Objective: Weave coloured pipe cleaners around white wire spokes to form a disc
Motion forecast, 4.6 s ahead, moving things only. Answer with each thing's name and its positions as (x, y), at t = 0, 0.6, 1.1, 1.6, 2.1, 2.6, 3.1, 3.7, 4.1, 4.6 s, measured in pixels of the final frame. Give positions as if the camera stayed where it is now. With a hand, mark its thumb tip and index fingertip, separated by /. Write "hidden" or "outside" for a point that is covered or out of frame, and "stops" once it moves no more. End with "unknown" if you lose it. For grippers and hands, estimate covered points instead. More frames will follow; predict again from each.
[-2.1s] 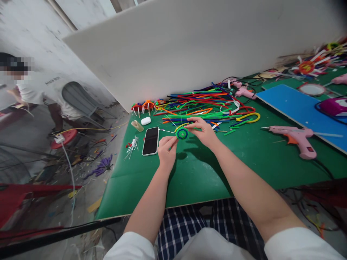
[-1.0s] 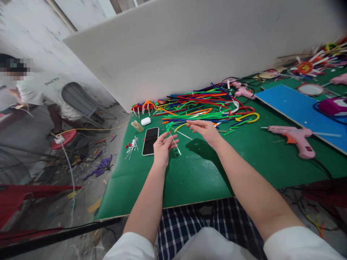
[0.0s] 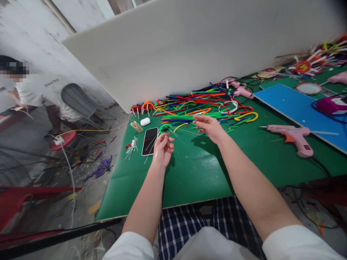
green woven disc with white wire spokes: (165, 129) (180, 133) (181, 138) (180, 143) (180, 143) (180, 143) (181, 143) (179, 143) (177, 141) (183, 142)
left hand: (169, 136)/(169, 134) (182, 141)/(183, 141) (181, 143)/(180, 151) (181, 141)/(179, 140) (179, 141)/(179, 139) (178, 140)/(178, 138) (178, 140)/(179, 138) (177, 139)/(178, 139) (177, 138)/(176, 138) (183, 142)/(183, 137)
right hand: (197, 124)/(193, 117) (186, 135)/(181, 129) (184, 138)/(186, 141) (183, 142)/(188, 146) (183, 141)/(188, 146) (183, 140)/(187, 145) (182, 141)/(187, 146) (192, 135)/(190, 136) (212, 119)/(209, 117) (206, 125)/(205, 123)

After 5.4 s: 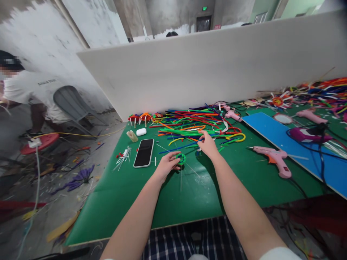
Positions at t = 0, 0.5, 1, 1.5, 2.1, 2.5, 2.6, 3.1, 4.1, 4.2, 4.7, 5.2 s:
long blue pipe cleaner: (194, 144) (239, 125) (206, 133) (200, 136) (212, 133) (219, 136) (216, 143) (222, 147) (223, 143) (225, 142) (221, 138) (224, 139)
left hand: (182, 159)/(181, 152) (182, 158)/(181, 155) (179, 155)/(176, 150) (176, 153)/(173, 152) (178, 154)/(174, 152) (176, 152)/(174, 152) (174, 151)/(174, 152) (174, 152)/(173, 153) (173, 153)/(174, 154) (175, 154)/(174, 154) (176, 157)/(174, 156) (177, 158)/(176, 155)
right hand: (200, 142)/(198, 132) (208, 129)/(203, 128) (190, 137)/(186, 141) (188, 138)/(186, 144) (181, 150)/(179, 148) (180, 152)/(178, 150) (180, 151)/(178, 150) (179, 150)/(178, 149) (181, 149)/(179, 149) (180, 150)/(180, 149) (180, 153)/(179, 152) (180, 154)/(178, 153)

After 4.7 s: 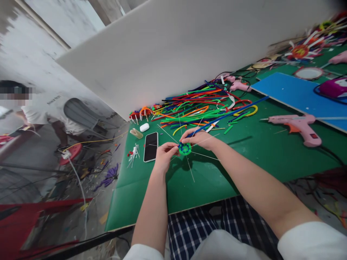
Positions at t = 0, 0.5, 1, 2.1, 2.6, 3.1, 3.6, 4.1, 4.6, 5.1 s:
green woven disc with white wire spokes: (185, 149) (186, 149) (186, 151) (179, 146) stops
long blue pipe cleaner: (225, 116) (229, 117) (228, 115) (240, 135) (239, 139) (242, 137) (249, 148) (245, 139) (245, 141) (248, 147)

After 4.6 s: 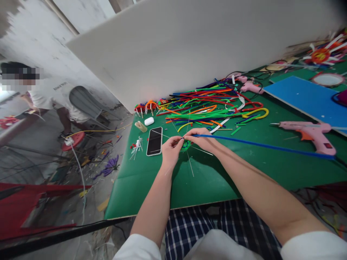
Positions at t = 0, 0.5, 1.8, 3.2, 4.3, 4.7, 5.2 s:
long blue pipe cleaner: (256, 144) (259, 150) (256, 141) (253, 144) (246, 112) (199, 188) (163, 184)

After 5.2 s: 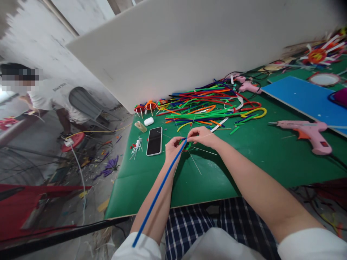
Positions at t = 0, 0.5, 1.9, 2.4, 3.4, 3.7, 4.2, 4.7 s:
long blue pipe cleaner: (163, 183) (153, 165) (154, 157) (146, 155) (146, 121) (184, 106) (174, 127) (174, 121)
left hand: (188, 141)/(185, 139) (190, 142)/(185, 141) (193, 144)/(190, 144) (190, 143)/(188, 143) (189, 142)/(188, 142) (189, 142)/(188, 143) (188, 141)/(186, 142) (190, 144)/(188, 145)

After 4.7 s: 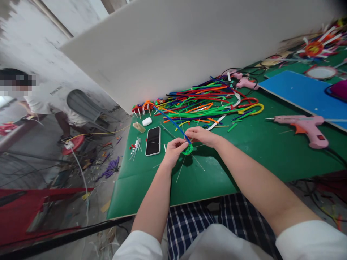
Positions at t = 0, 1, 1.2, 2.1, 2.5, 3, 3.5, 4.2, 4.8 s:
green woven disc with white wire spokes: (188, 149) (185, 148) (184, 148) (181, 143) stops
long blue pipe cleaner: (171, 121) (202, 116) (203, 114) (225, 115) (229, 117) (227, 126) (227, 125) (228, 133) (229, 132)
left hand: (188, 143)/(186, 144) (186, 142)/(185, 144) (186, 142)/(184, 143) (181, 137)/(181, 139) (182, 138)/(181, 138) (180, 137)/(179, 137) stops

